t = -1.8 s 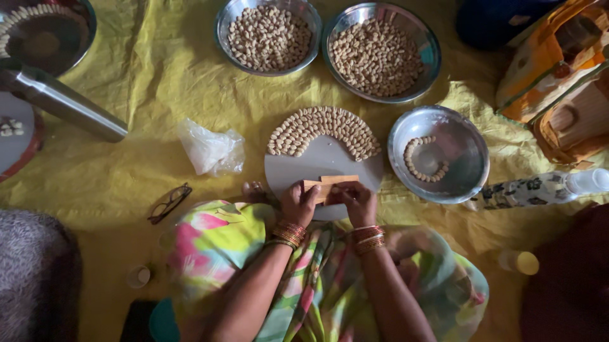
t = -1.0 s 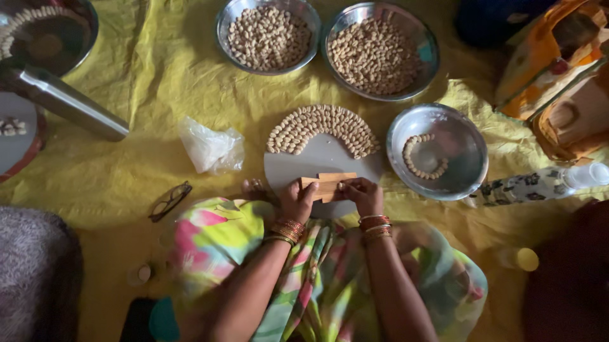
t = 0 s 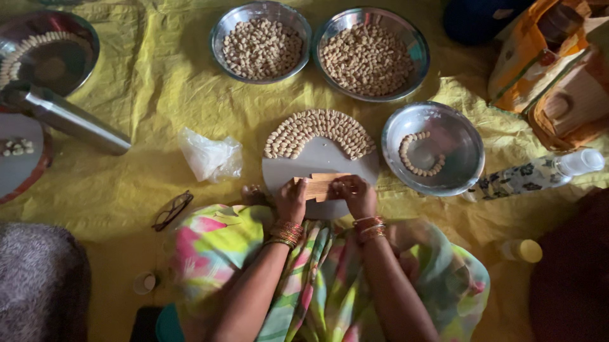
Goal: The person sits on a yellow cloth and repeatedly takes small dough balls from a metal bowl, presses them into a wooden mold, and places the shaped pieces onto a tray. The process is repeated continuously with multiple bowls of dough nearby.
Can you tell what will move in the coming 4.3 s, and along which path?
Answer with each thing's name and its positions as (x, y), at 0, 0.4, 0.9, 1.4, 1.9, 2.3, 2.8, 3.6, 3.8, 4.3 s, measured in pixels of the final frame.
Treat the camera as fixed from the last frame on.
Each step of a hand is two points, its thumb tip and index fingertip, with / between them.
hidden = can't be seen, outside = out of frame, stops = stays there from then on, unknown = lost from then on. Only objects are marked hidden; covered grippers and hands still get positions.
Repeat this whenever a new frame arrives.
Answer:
ridged wooden mold board: (318, 188) (327, 188) (332, 182) stops
left hand: (304, 180)/(305, 179) (307, 178)/(304, 183) (309, 181)/(296, 173) (319, 177)/(315, 172) (315, 183)/(318, 169) (320, 179)/(322, 170) (318, 181)/(324, 175) (328, 190)/(332, 189) (322, 193)/(331, 188) (327, 183)/(329, 188)
right hand: (340, 186)/(343, 183) (357, 180)/(356, 178) (442, 144)/(443, 144) (440, 130)/(441, 127) (448, 119)/(446, 115) (341, 187)/(340, 177) (321, 197)/(327, 178) (329, 194)/(331, 185) (328, 196)/(331, 184) (363, 173)/(365, 172)

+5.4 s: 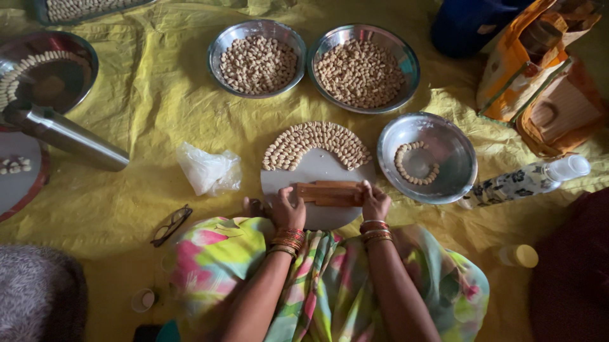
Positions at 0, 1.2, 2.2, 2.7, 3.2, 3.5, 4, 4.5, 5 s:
left hand: (300, 196)/(290, 187) (301, 186)/(303, 198) (308, 189)/(310, 194) stops
right hand: (364, 184)/(360, 186) (361, 187)/(359, 188) (355, 190)/(355, 186) (356, 188)/(356, 184) (348, 192)/(347, 188) (337, 198)/(337, 195) (338, 198)/(338, 195) (341, 197)/(345, 194) (346, 197)/(348, 197)

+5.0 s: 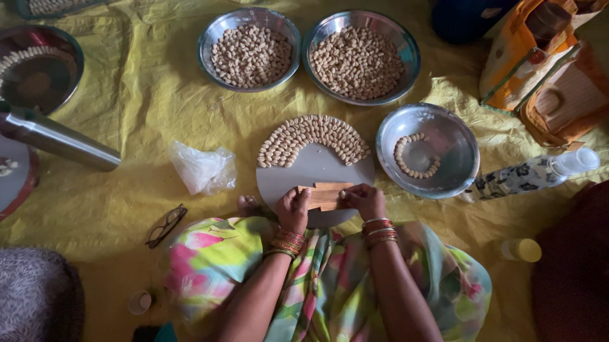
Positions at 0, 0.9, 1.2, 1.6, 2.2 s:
left hand: (307, 189)/(309, 192) (302, 186)/(302, 195) (299, 185)/(300, 192) (293, 185)/(292, 197) (294, 186)/(294, 195)
right hand: (345, 193)/(348, 193) (355, 186)/(352, 184) (345, 192)/(345, 187) stops

